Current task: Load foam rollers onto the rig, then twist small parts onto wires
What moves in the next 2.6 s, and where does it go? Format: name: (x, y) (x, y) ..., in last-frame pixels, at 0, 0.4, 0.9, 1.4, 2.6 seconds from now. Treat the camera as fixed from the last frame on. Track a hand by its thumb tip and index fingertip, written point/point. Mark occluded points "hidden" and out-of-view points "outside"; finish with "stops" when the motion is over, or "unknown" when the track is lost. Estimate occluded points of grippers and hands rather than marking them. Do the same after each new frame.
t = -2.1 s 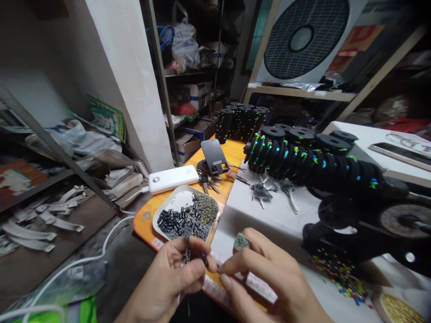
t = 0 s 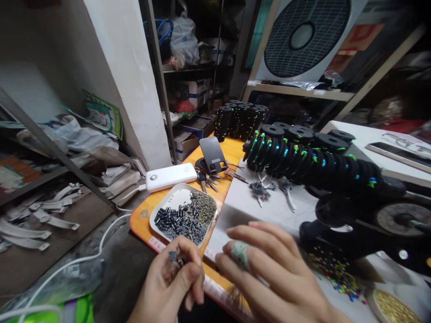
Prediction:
wire bundle with gray beads: (175, 261) (173, 280) hidden hidden (185, 255)
left hand: (201, 260)/(202, 274) (197, 277)/(211, 307) unknown
right hand: (225, 275)/(214, 269) (234, 232)/(222, 233) (261, 232)/(232, 215) (219, 274)/(213, 287) (228, 251)/(217, 259)

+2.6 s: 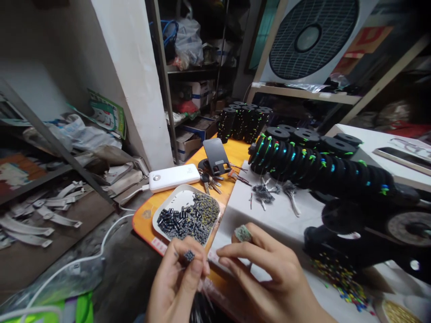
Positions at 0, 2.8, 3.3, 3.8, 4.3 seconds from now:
wire bundle with gray beads: (189, 258) hidden (213, 254) (195, 297) (223, 303)
right hand: (232, 255)/(221, 264) (264, 191)/(260, 178) (232, 302)/(229, 311) (258, 299)/(256, 306) (281, 258)/(280, 268)

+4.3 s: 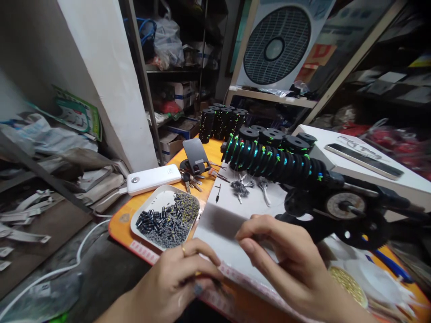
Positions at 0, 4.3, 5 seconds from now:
wire bundle with gray beads: (197, 290) (141, 272) (161, 270)
wire bundle with reddish-orange beads: hidden (154, 248) (176, 253)
left hand: (214, 277)/(228, 288) (161, 247)/(164, 260) (180, 252)/(181, 266)
right hand: (243, 241)/(240, 248) (230, 244)/(226, 255) (210, 240)/(205, 247)

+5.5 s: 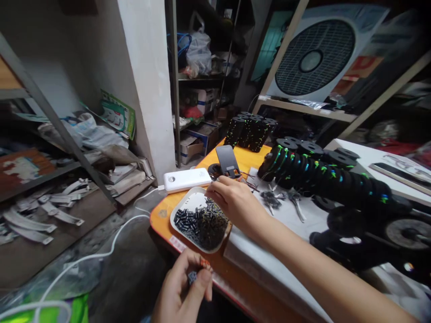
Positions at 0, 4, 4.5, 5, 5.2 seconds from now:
wire bundle with gray beads: (192, 277) hidden hidden (209, 285) (203, 268)
wire bundle with reddish-orange beads: (205, 265) hidden hidden (225, 267) (220, 252)
right hand: (208, 193)/(208, 197) (271, 268)/(265, 277) (266, 289)/(260, 284) (268, 270)/(263, 278) (288, 258)/(284, 268)

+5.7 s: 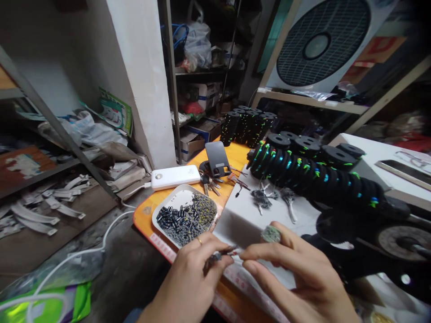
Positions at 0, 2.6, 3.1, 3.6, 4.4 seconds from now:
wire bundle with gray beads: (215, 257) hidden (171, 285) (179, 275) (190, 263)
wire bundle with reddish-orange beads: (228, 250) (222, 244) stops
right hand: (251, 260)/(243, 262) (235, 277)/(224, 276) unknown

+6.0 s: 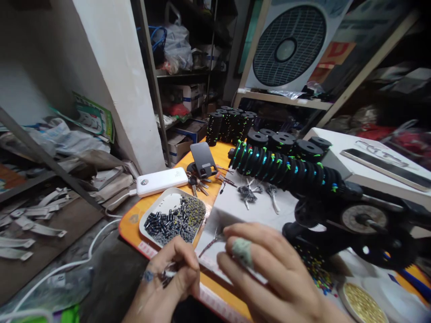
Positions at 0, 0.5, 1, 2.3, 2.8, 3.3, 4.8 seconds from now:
wire bundle with gray beads: (158, 275) (162, 282) (155, 277) (178, 258) (184, 259) hidden (187, 303)
left hand: (197, 261)/(195, 276) (202, 269)/(201, 288) (194, 258)/(187, 255) (188, 261)/(191, 280) (192, 261)/(193, 279) unknown
right hand: (220, 273)/(212, 268) (243, 193)/(232, 190) (213, 281)/(205, 291) (215, 276)/(208, 269) (216, 277)/(206, 271) (230, 263)/(221, 271) (222, 266)/(215, 269)

